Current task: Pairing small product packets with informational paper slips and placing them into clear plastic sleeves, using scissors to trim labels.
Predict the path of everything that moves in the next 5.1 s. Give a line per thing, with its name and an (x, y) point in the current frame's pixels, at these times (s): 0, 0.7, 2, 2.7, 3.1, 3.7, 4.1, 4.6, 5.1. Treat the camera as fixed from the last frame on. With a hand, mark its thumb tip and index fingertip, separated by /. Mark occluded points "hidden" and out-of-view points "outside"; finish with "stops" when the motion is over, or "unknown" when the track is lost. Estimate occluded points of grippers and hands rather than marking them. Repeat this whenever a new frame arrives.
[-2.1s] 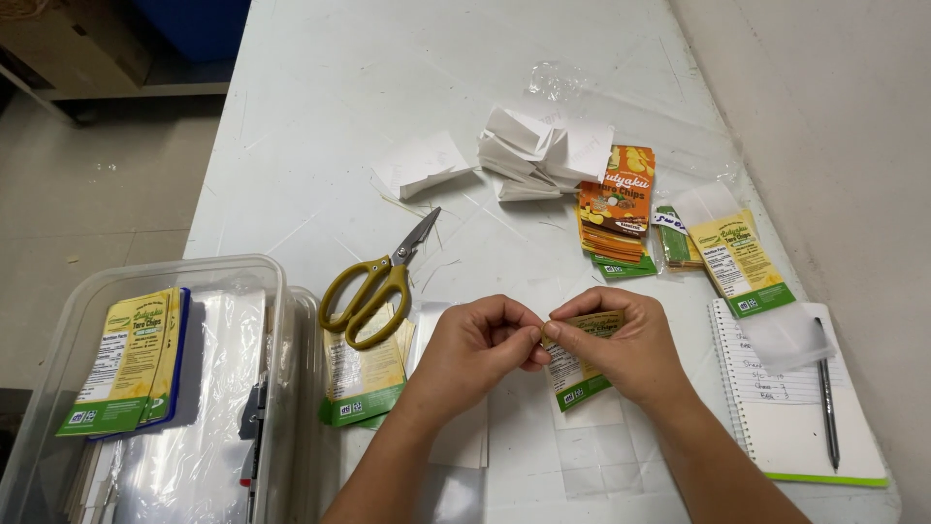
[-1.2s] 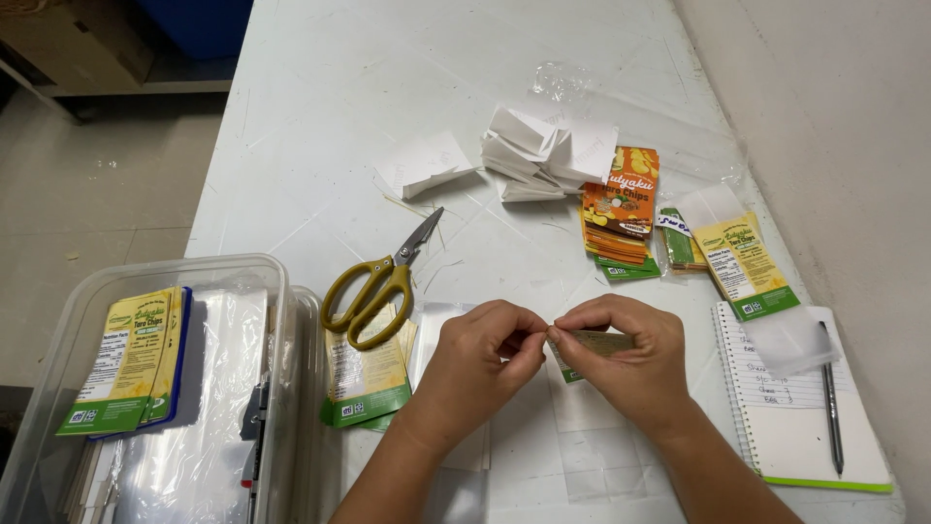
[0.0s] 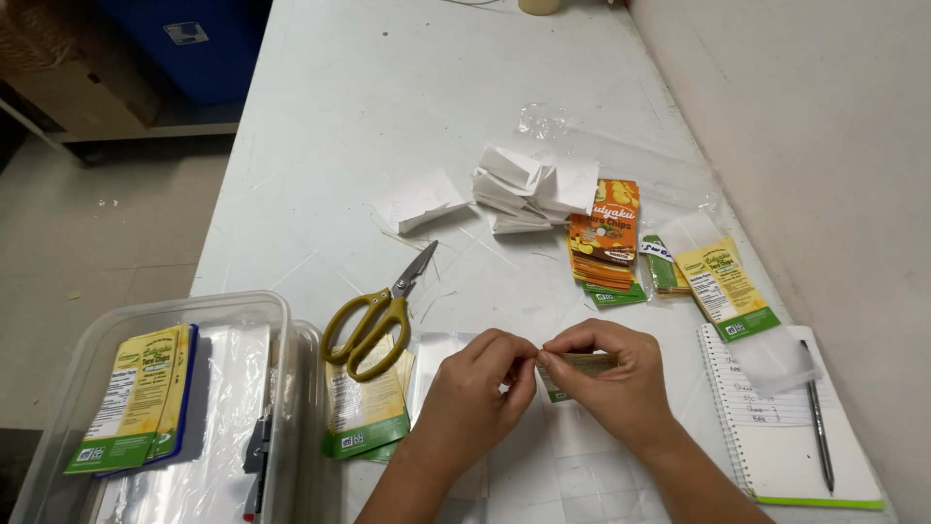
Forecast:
yellow-green sticker label: (575, 368) (570, 370) (570, 394) (573, 395) (550, 344) (523, 317) (510, 308) (526, 304) (561, 356)
white backing paper: hidden hidden hidden hidden hidden (530, 337) (545, 311) (548, 311) hidden
left hand: (528, 361)/(531, 360) (525, 359)/(526, 358) (526, 374)/(533, 379) (528, 379)/(533, 387) (524, 360)/(529, 364) (498, 349)/(508, 349) (495, 329)/(502, 334) (520, 337)/(515, 306) (539, 348)/(542, 346)
right hand: (542, 357)/(547, 353) (543, 357)/(547, 352) (538, 372)/(544, 362) (541, 381)/(546, 370) (549, 357)/(586, 309) (552, 340)/(549, 331) (560, 333)/(548, 324) (561, 333)/(544, 316) (559, 341)/(562, 336)

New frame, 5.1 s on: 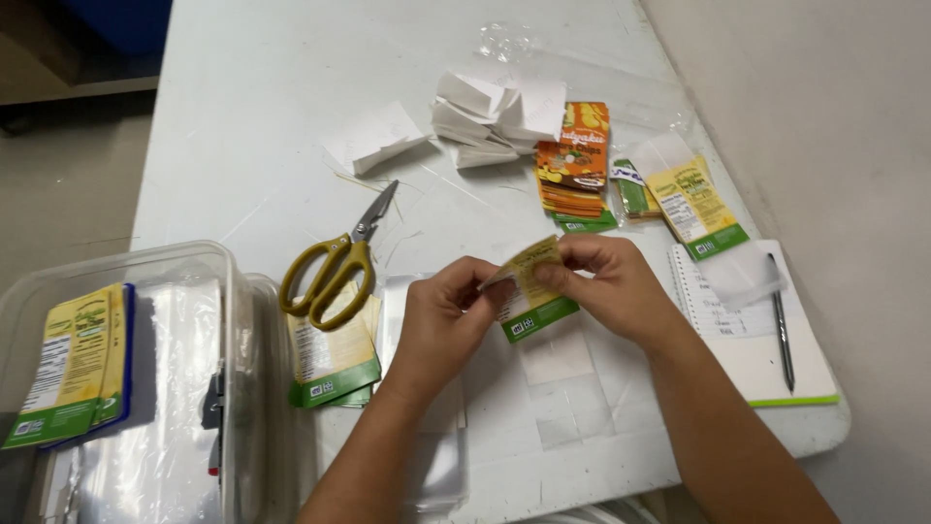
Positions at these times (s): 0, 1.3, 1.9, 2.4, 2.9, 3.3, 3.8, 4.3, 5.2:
yellow-green sticker label: (531, 291) (552, 326) (551, 327) (551, 326) (552, 328) (553, 328) (548, 329) (547, 330) (558, 317)
left hand: (508, 285)/(511, 283) (528, 360)/(530, 335) (529, 361)/(531, 336) (529, 361)/(527, 315) (530, 363)/(527, 310) (530, 362)/(527, 310) (529, 364)/(522, 314) (527, 363)/(523, 312) (521, 332)/(529, 327)
right hand: (528, 276)/(532, 271) (569, 343)/(572, 319) (569, 344)/(573, 319) (572, 343)/(569, 311) (571, 343)/(569, 307) (571, 343)/(569, 305) (571, 343)/(564, 309) (560, 318)/(548, 285) (535, 306)/(527, 300)

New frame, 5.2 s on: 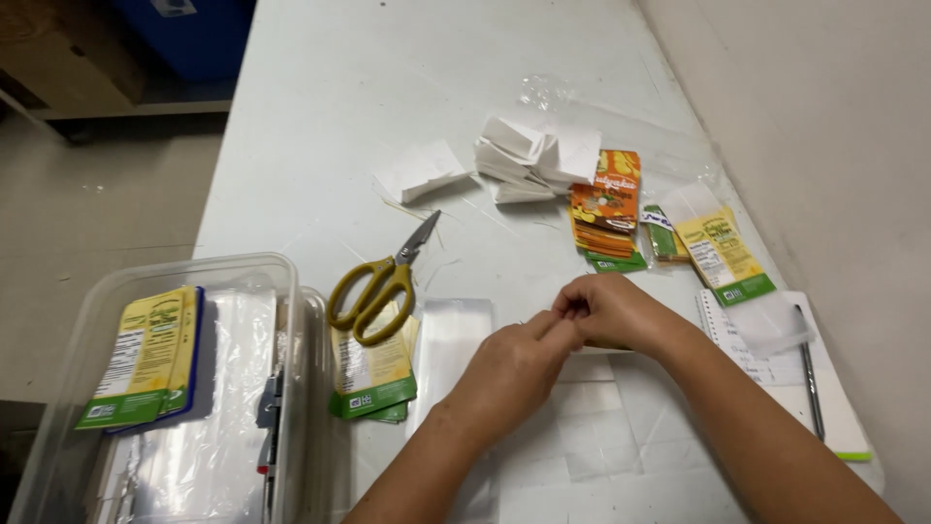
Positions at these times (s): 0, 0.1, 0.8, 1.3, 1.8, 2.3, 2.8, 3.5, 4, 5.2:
yellow-green sticker label: (589, 346) (580, 341) (568, 351) (568, 369) (577, 356) (560, 349) (559, 343) (550, 357) (544, 353) (705, 273)
clear plastic sleeve: (589, 390) (589, 390) (589, 390) (589, 390) (602, 381) (584, 384) (573, 363) (562, 375) (555, 369) (721, 292)
white backing paper: hidden hidden (610, 448) (447, 136) (420, 168) stops
left hand: (554, 358)/(563, 353) (547, 369)/(560, 367) (576, 466)/(589, 457) (422, 174)/(437, 157) (447, 196)/(441, 155) (449, 266)/(433, 222) (448, 279)/(430, 234) (441, 286)/(428, 244) (442, 287)/(430, 242) (342, 269)/(337, 233)
right hand: (566, 336)/(559, 329) (570, 333)/(557, 332) (556, 336)/(553, 330) (552, 408)/(542, 330) (568, 389)/(576, 269) (554, 388)/(568, 281) (558, 384)/(567, 279) (556, 399)/(574, 305) (552, 393)/(565, 304) (456, 411)/(464, 313)

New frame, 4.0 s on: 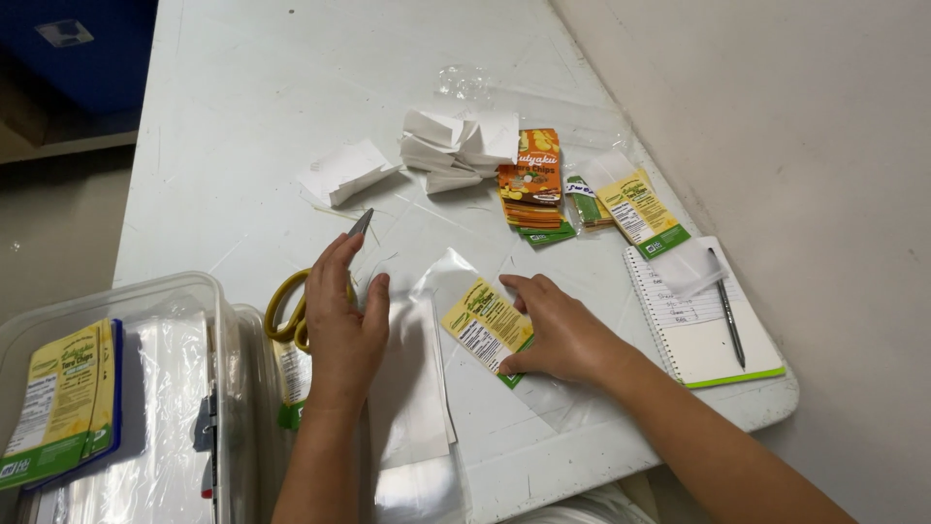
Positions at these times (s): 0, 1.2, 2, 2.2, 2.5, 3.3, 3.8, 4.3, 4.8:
yellow-green sticker label: (492, 330) (633, 225) stops
yellow-green sticker label: (289, 378) (289, 378) (289, 378) (289, 378) (289, 378) (268, 391) (283, 370) (316, 332) (300, 259)
yellow-handled scissors: (313, 288) (313, 288) (312, 292) (319, 290) (327, 289) (85, 310) (83, 326) (159, 311) (246, 260)
clear plastic sleeve: (500, 342) (649, 239) stops
left hand: (379, 281)/(360, 238) (273, 279)/(262, 243) (330, 330)/(324, 316) (337, 328)/(316, 303) (353, 315)/(325, 295) (131, 403)/(210, 290) (177, 379)/(185, 329) (282, 304)/(208, 260) (332, 247)/(273, 226)
right hand: (506, 367)/(507, 281) (414, 402)/(410, 306) (418, 384)/(404, 291) (420, 382)/(405, 294) (391, 354)/(389, 296) (321, 340)/(317, 324) (320, 290)/(325, 290) (367, 229)/(360, 224) (382, 286)/(392, 272)

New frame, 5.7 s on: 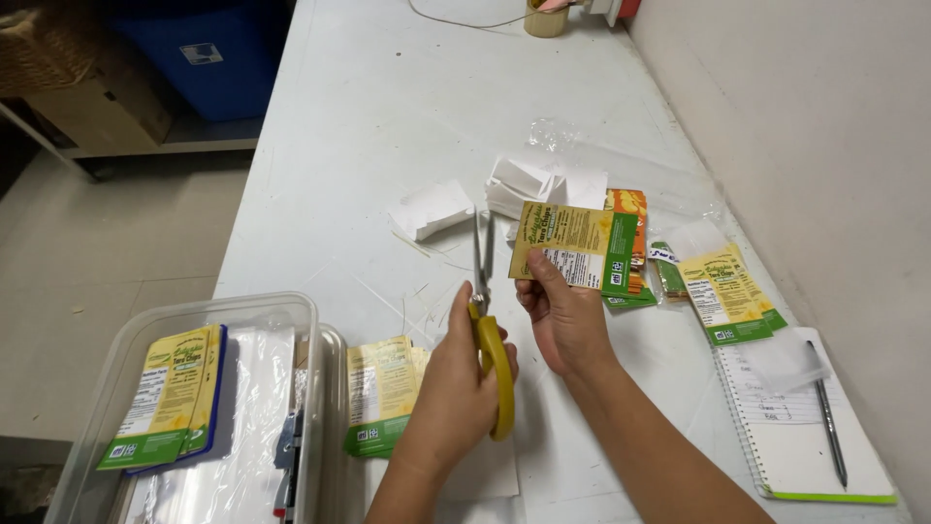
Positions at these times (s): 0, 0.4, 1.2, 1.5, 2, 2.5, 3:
yellow-handled scissors: (486, 323) (510, 336) stops
left hand: (509, 348)/(470, 285) (514, 371)/(480, 296) (509, 372)/(480, 298) (508, 373)/(480, 298) (508, 373)/(480, 298) (503, 371)/(482, 302) (500, 372)/(487, 304)

